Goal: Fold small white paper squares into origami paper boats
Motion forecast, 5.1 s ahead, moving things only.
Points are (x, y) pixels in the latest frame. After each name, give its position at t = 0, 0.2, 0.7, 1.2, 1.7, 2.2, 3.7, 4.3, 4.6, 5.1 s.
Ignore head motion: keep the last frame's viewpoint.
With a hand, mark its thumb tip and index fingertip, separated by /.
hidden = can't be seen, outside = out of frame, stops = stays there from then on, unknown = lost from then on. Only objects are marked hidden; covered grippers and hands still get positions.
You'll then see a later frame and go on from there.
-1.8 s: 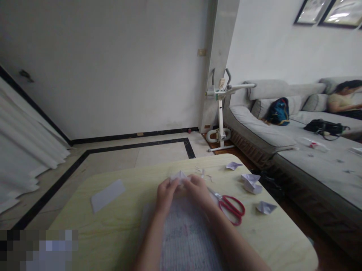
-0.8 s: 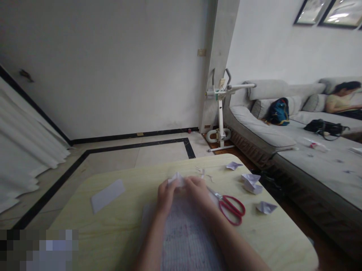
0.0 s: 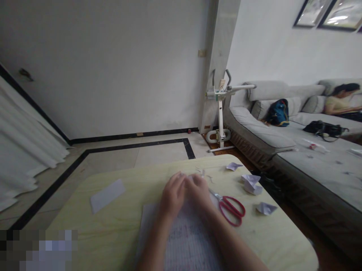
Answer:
left hand: (183, 183)/(187, 175) (183, 183)/(186, 176) (187, 184)/(187, 177) (187, 185)/(188, 177) (186, 185)/(188, 179) (186, 183)/(189, 184) (185, 182)/(189, 185) (186, 183)/(190, 186) stops

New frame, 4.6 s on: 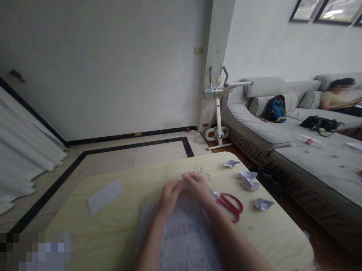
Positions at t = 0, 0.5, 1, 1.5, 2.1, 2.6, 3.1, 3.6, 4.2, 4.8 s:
small folded white paper: (184, 180) (185, 182) (182, 181) (175, 181) (179, 175) (179, 176) (182, 177) (183, 177) stops
left hand: (184, 182)/(188, 186) (184, 183)/(188, 187) (178, 179)/(179, 181) (172, 177)/(174, 178) (179, 179)/(180, 180) (183, 183)/(186, 178) (185, 183)/(187, 182) stops

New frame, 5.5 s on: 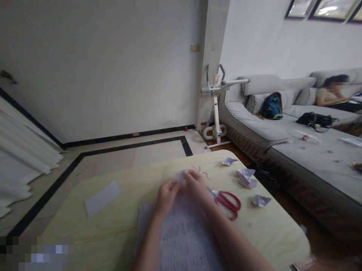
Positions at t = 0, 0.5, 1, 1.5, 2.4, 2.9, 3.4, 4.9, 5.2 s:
left hand: (181, 183)/(182, 185) (179, 180)/(180, 181) (175, 178)/(175, 175) (179, 180)/(178, 175) (179, 181)/(178, 178) (177, 183)/(178, 176) (176, 182)/(176, 172) (171, 183)/(173, 179) (171, 182)/(174, 179)
right hand: (185, 173)/(184, 179) (185, 174)/(183, 179) (179, 178)/(177, 171) (180, 178)/(178, 170) (181, 183)/(177, 172) (183, 179)/(181, 179) (181, 182)/(179, 180) stops

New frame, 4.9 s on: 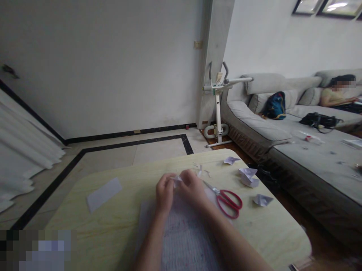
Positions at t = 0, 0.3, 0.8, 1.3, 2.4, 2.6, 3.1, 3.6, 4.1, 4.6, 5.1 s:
small folded white paper: (177, 179) (177, 178) (179, 178) (181, 173) (181, 175) (181, 175) (179, 181) (179, 176) stops
right hand: (183, 183)/(182, 181) (182, 181)/(180, 179) (185, 178)/(180, 176) (185, 176)/(185, 169) (184, 180)/(183, 177) (185, 180)/(183, 177) (183, 185)/(179, 181) (186, 177)/(183, 173) stops

